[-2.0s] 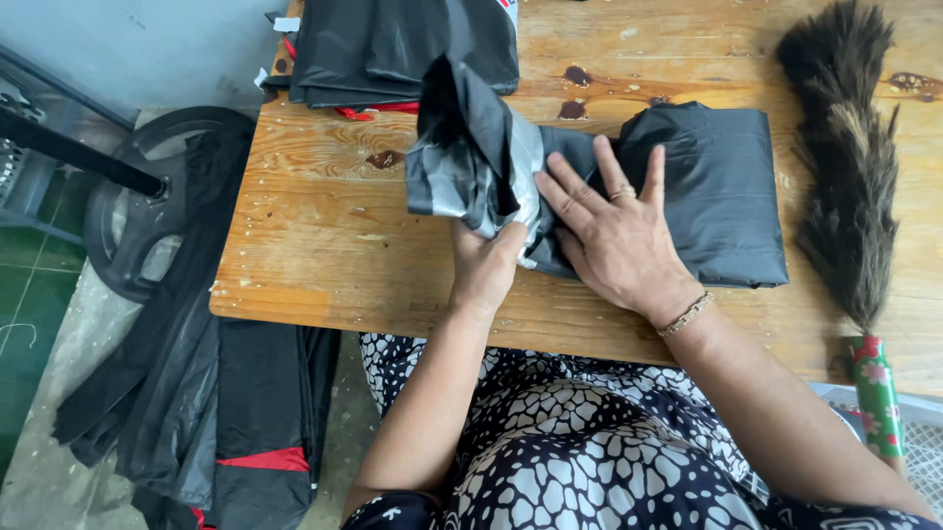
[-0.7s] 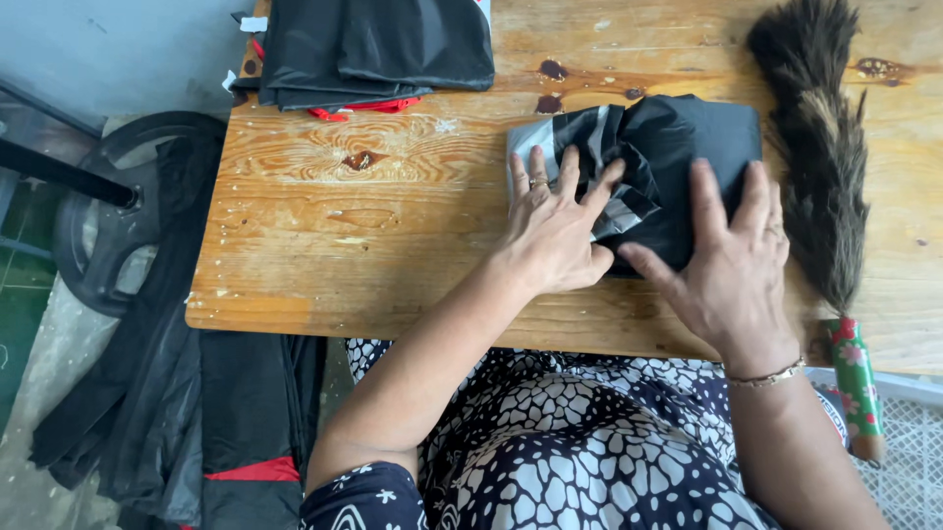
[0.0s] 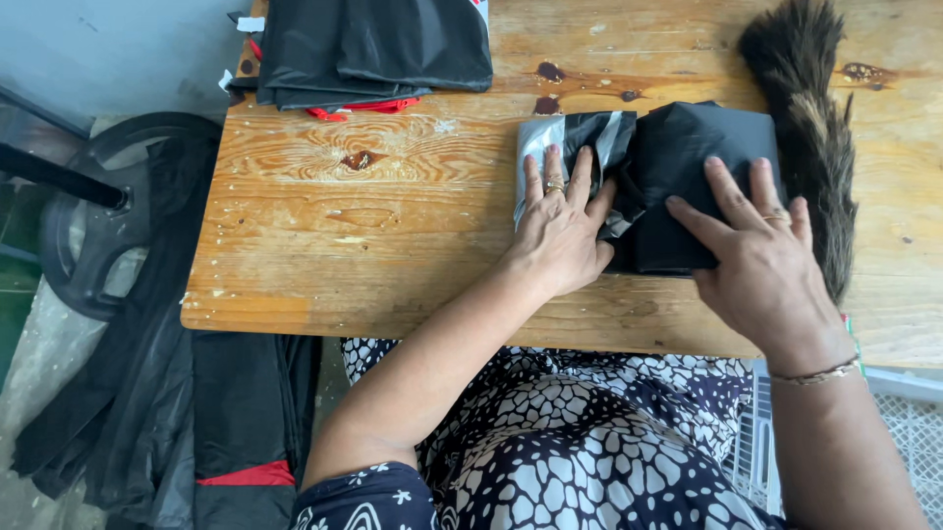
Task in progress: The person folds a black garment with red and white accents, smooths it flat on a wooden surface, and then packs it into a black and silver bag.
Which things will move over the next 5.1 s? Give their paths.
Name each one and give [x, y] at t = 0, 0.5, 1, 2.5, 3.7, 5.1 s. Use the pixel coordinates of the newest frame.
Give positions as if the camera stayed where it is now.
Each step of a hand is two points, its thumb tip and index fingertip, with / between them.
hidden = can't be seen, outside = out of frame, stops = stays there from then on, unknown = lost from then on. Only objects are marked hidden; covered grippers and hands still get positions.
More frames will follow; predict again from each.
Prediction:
black garment with silver and red stripes: [648, 188] [652, 187] [657, 191] [635, 169] [695, 112] [591, 119]
left hand: [612, 245]/[615, 177] [657, 217]/[616, 207] [652, 204]/[624, 189] [663, 310]/[668, 273] [629, 205]/[608, 78] [591, 199]/[524, 81]
right hand: [708, 274]/[671, 204] [690, 233]/[671, 221] [724, 239]/[838, 194] [631, 249]/[677, 145] [695, 203]/[707, 90] [598, 188]/[626, 72]

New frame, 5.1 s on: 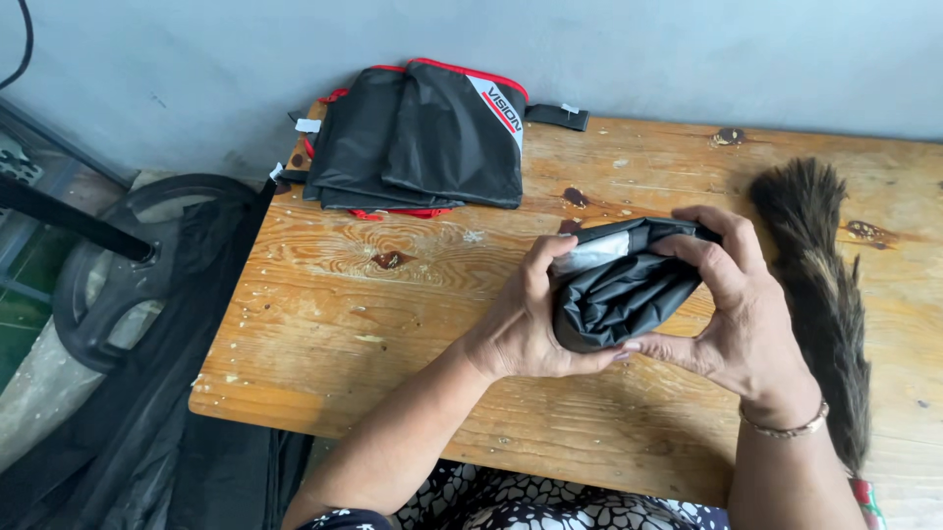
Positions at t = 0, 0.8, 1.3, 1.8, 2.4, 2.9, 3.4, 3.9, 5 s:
black garment with silver and red stripes: [626, 283] [641, 294] [608, 360] [621, 328] [623, 332] [616, 333] [639, 325] [617, 332] [662, 281]
left hand: [621, 351]/[568, 246] [627, 344]/[598, 299] [600, 351]/[578, 327] [617, 269]/[592, 255] [636, 254]/[599, 272] [617, 254]/[595, 267] [619, 256]/[593, 262] [592, 231]/[579, 231] [590, 265]/[576, 226]
right hand: [631, 348]/[661, 245] [717, 217]/[740, 284] [595, 259]/[598, 254] [627, 231]/[634, 254] [629, 230]/[641, 271] [629, 230]/[639, 267] [632, 265]/[644, 259] [636, 335]/[650, 294] [784, 219]/[804, 214]

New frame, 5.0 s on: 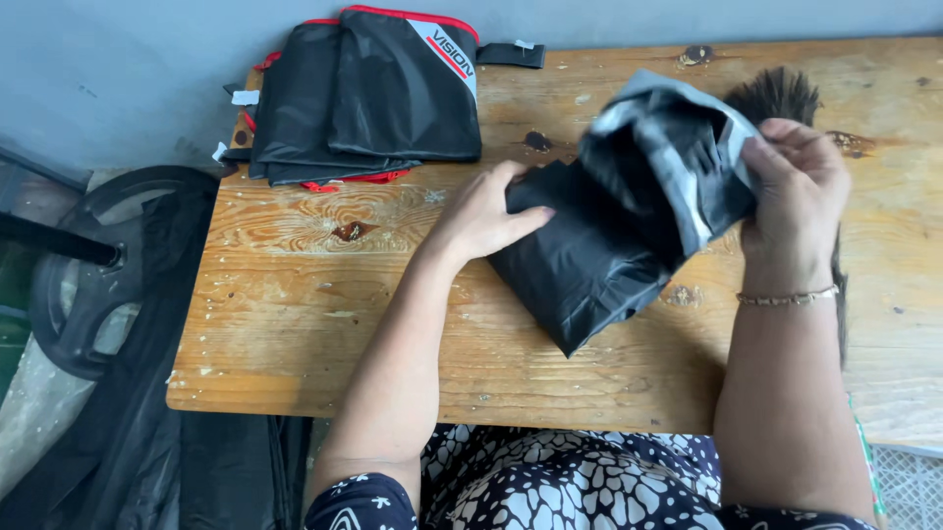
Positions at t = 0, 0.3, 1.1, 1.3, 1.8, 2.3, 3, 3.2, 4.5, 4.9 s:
black garment with silver and red stripes: [626, 221] [584, 215] [602, 195] [606, 188] [597, 179] [569, 187] [473, 241] [485, 254] [575, 261] [581, 251]
left hand: [549, 213]/[534, 174] [618, 244]/[569, 174] [592, 252]/[559, 219] [582, 230]/[557, 218] [564, 234]/[554, 209] [560, 273]/[529, 177] [452, 177]/[472, 197] [385, 113]/[463, 160] [480, 224]/[502, 180] [499, 254]/[513, 180]
right hand: [746, 139]/[765, 131] [700, 136]/[678, 161] [673, 165]/[693, 154] [660, 170]/[674, 140] [588, 207]/[609, 184] [598, 218]/[596, 203] [513, 344]/[533, 261] [550, 315]/[533, 264] [656, 173]/[648, 180] [672, 226]/[638, 181]

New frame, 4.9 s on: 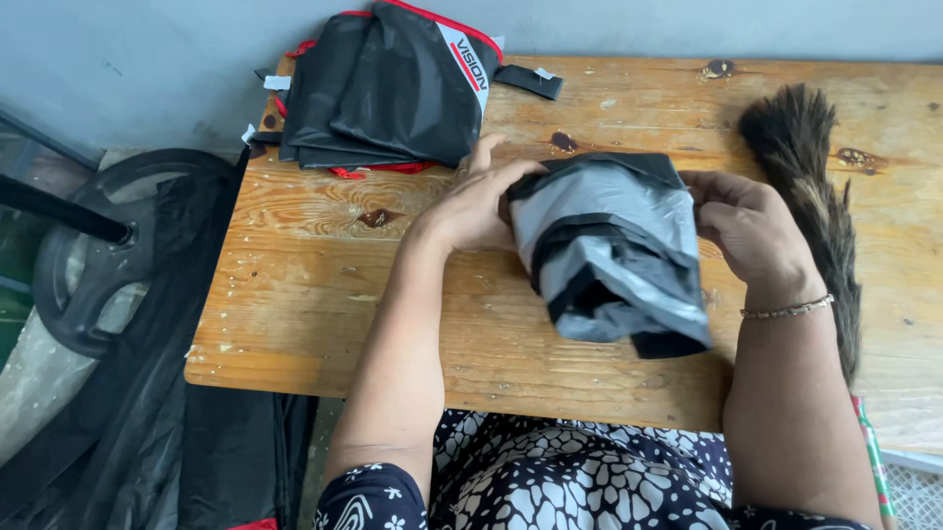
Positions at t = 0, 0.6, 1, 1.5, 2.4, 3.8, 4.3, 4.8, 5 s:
black garment with silver and red stripes: [607, 247] [569, 210] [542, 212] [575, 250] [616, 269] [569, 287] [549, 290] [551, 289] [542, 291]
left hand: [527, 245]/[544, 175] [489, 134]/[503, 148] [444, 190]/[428, 193] [449, 230]/[370, 197] [437, 295]/[366, 237] [548, 269]/[495, 217] [514, 311]/[474, 250] [520, 289]/[480, 233] [632, 294]/[631, 245]
right hand: [699, 228]/[666, 183] [701, 208]/[683, 178] [551, 346]/[559, 224] [759, 252]/[755, 227] [847, 305]/[874, 273] [719, 347]/[747, 258] [706, 347]/[726, 261] [588, 296]/[642, 234] [611, 295]/[640, 236]

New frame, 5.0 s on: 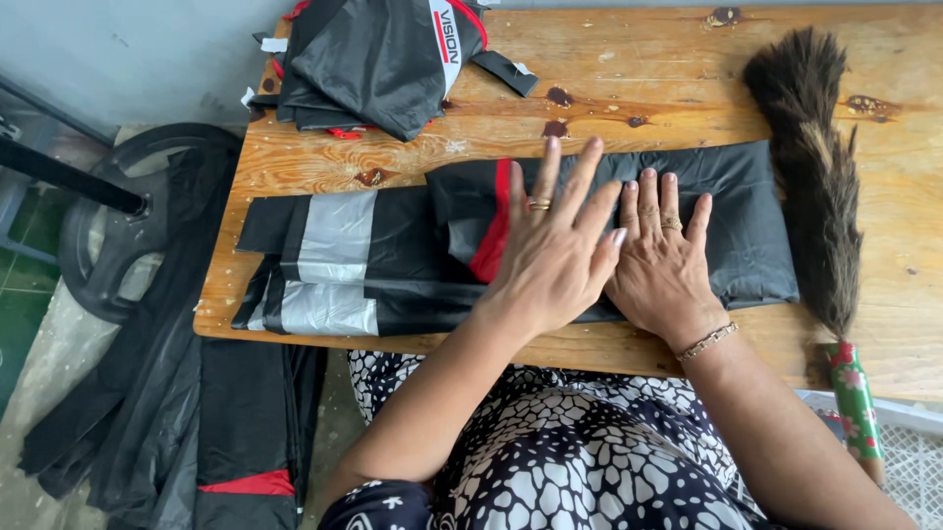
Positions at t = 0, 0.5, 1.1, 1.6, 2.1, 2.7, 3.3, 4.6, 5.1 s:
black garment with silver and red stripes: [530, 240] [532, 243] [540, 244] [529, 245] [530, 242] [524, 242] [523, 240] [561, 232] [570, 230]
left hand: [615, 234]/[614, 185] [594, 248]/[593, 188] [567, 244]/[547, 188] [551, 242]/[545, 192] [548, 247]/[547, 194] [542, 247]/[526, 194] [484, 339]/[498, 225] [474, 252]/[428, 254] [472, 270]/[461, 234]
right hand: [601, 246]/[632, 186] [542, 207]/[573, 172] [665, 183]/[724, 142] [596, 205]/[642, 154] [540, 233]/[570, 180] [609, 215]/[645, 143] [513, 285]/[515, 220] [493, 277]/[496, 238] [488, 314]/[493, 263]

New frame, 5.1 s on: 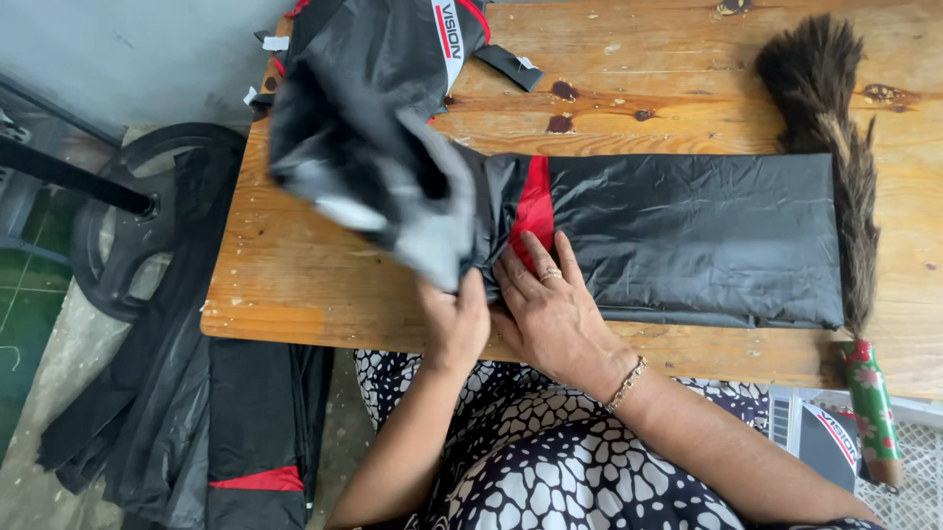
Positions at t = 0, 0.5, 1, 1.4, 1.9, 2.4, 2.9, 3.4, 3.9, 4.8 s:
black garment with silver and red stripes: [575, 228] [670, 215] [655, 223] [659, 221] [661, 225] [590, 222] [591, 229] [594, 230] [594, 230] [587, 236]
left hand: [476, 270]/[464, 234] [557, 268]/[575, 244] [616, 289]/[628, 265] [665, 285]/[683, 247] [668, 210]/[625, 128] [619, 159]/[570, 148] [611, 162]/[565, 152] [600, 142]/[561, 163] [617, 154]/[590, 139] [581, 137]/[560, 83]
right hand: [493, 314]/[497, 263] [603, 326]/[632, 330] [620, 306]/[621, 317] [603, 296]/[623, 298] [603, 291]/[633, 289] [553, 289]/[581, 291] [582, 321]/[621, 295] [597, 262]/[594, 261] [656, 275]/[648, 269] [581, 149]/[603, 154]

